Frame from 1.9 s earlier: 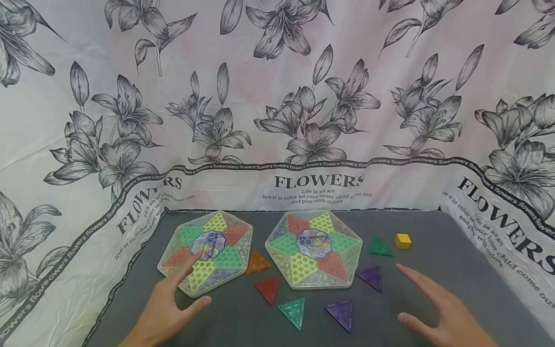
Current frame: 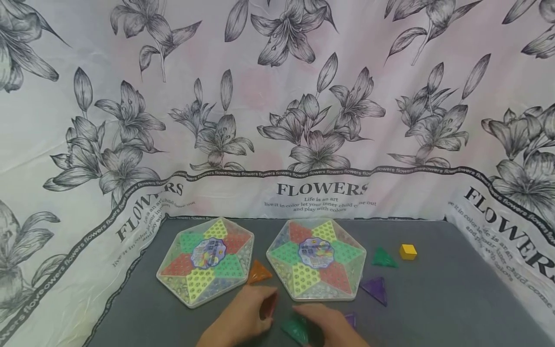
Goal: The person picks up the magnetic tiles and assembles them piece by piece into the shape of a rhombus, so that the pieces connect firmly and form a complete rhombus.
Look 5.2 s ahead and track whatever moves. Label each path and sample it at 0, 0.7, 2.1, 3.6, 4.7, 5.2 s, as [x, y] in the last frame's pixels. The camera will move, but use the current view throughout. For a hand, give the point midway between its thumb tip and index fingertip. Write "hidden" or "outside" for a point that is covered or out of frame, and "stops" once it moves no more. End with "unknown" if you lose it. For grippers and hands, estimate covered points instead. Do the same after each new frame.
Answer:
red triangular magnetic tile: [270, 306] [271, 333] [277, 336] [292, 346] stops
light green triangular magnetic tile: [297, 330] [299, 342] [292, 344] [294, 330] stops
left hand: [281, 310] [275, 332] [291, 337] [294, 346] [259, 296] [261, 267]
right hand: [300, 324] [307, 338] [298, 338] [305, 346] stops

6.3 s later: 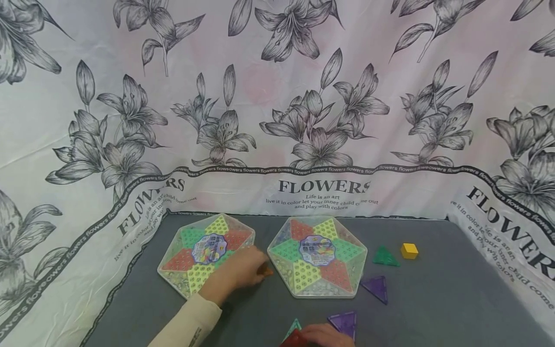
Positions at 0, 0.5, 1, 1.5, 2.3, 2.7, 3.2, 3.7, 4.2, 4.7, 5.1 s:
red triangular magnetic tile: [295, 340] [294, 340] [294, 340] [294, 340] [293, 341] [295, 340] [295, 338] [295, 338] [282, 331] [265, 312] [259, 305]
light green triangular magnetic tile: [295, 326] [295, 325] [294, 326] [295, 326] [294, 325] [297, 325] [299, 325] [299, 324] [288, 324] [272, 307] [265, 299]
orange triangular magnetic tile: [266, 271] [269, 281] [273, 302] [276, 314] [284, 320] [285, 323] [287, 323] [287, 323] [276, 316] [261, 297] [257, 291]
left hand: [268, 273] [273, 286] [275, 302] [278, 309] [293, 323] [298, 331] [302, 333] [303, 331] [289, 319] [274, 300] [269, 294]

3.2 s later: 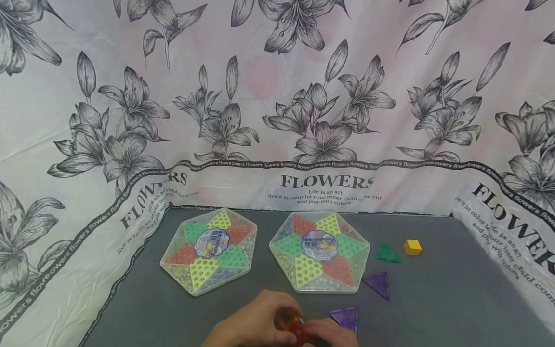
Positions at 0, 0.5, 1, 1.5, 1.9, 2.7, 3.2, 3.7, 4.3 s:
red triangular magnetic tile: [297, 334] [297, 333] [284, 326] [267, 307] [261, 300] stops
light green triangular magnetic tile: [301, 320] [301, 319] [290, 319] [274, 302] [268, 294] stops
orange triangular magnetic tile: [289, 318] [289, 318] [278, 311] [263, 292] [259, 286] stops
left hand: [304, 328] [305, 326] [291, 314] [276, 295] [271, 289] [273, 284] [305, 294] [348, 311] [363, 333]
right hand: [305, 333] [305, 333] [306, 334] [308, 335] [307, 336] [308, 333] [358, 293] [379, 275] [377, 277]

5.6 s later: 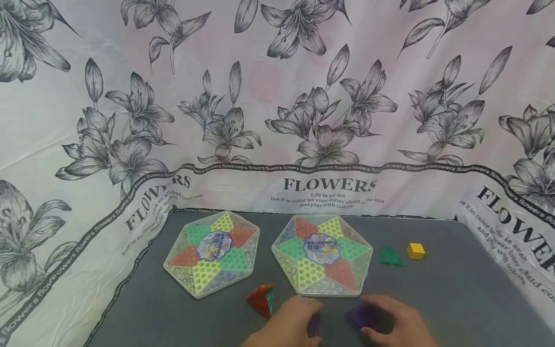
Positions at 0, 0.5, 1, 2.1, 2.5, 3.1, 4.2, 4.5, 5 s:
purple triangular magnetic tile: [314, 324] [315, 328] [317, 330] [325, 337] [323, 331] [322, 329] [321, 336] stops
purple triangular magnetic tile: [362, 317] [357, 325] [347, 332] [340, 336] [338, 340] [331, 340] [330, 331] stops
left hand: [328, 325] [324, 326] [321, 323] [331, 333] [328, 321] [330, 325] [329, 341] stops
right hand: [365, 313] [364, 319] [353, 328] [343, 331] [345, 336] [339, 339] [336, 341] [341, 337] [376, 290]

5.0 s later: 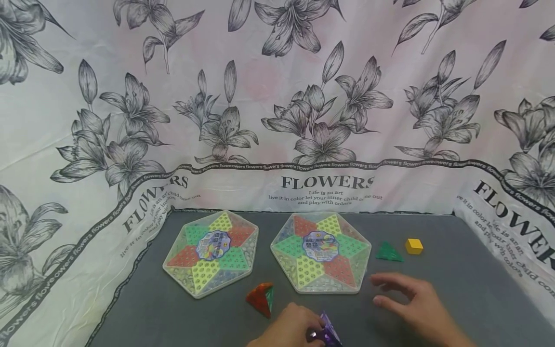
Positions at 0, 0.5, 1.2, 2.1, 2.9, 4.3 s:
dark green triangular magnetic tile: [388, 253] [388, 253] [388, 251] [385, 275] [363, 327] [340, 325]
right hand: [375, 286] [388, 253] [384, 246] [381, 269] [358, 320] [349, 319]

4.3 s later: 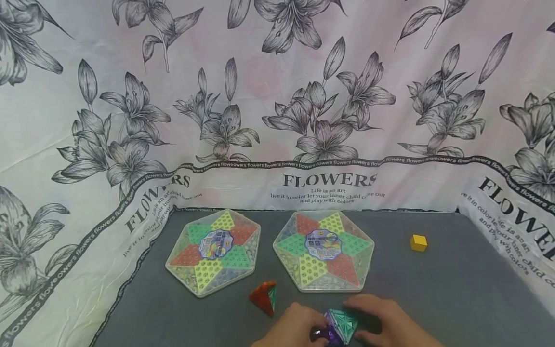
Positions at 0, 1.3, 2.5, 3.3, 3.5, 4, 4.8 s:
purple triangular magnetic tile: [327, 334] [330, 332] [331, 329] [338, 325] [348, 323] [354, 324] [352, 323]
purple triangular magnetic tile: [335, 334] [337, 336] [338, 333] [347, 333] [357, 331] stops
dark green triangular magnetic tile: [343, 324] [335, 319] [337, 317] [343, 314] [352, 313] [359, 312] [357, 311]
left hand: [332, 334] [334, 332] [337, 330] [319, 317] [292, 301] [272, 291] [280, 297]
right hand: [352, 318] [341, 322] [343, 320] [356, 318] [366, 318] stops

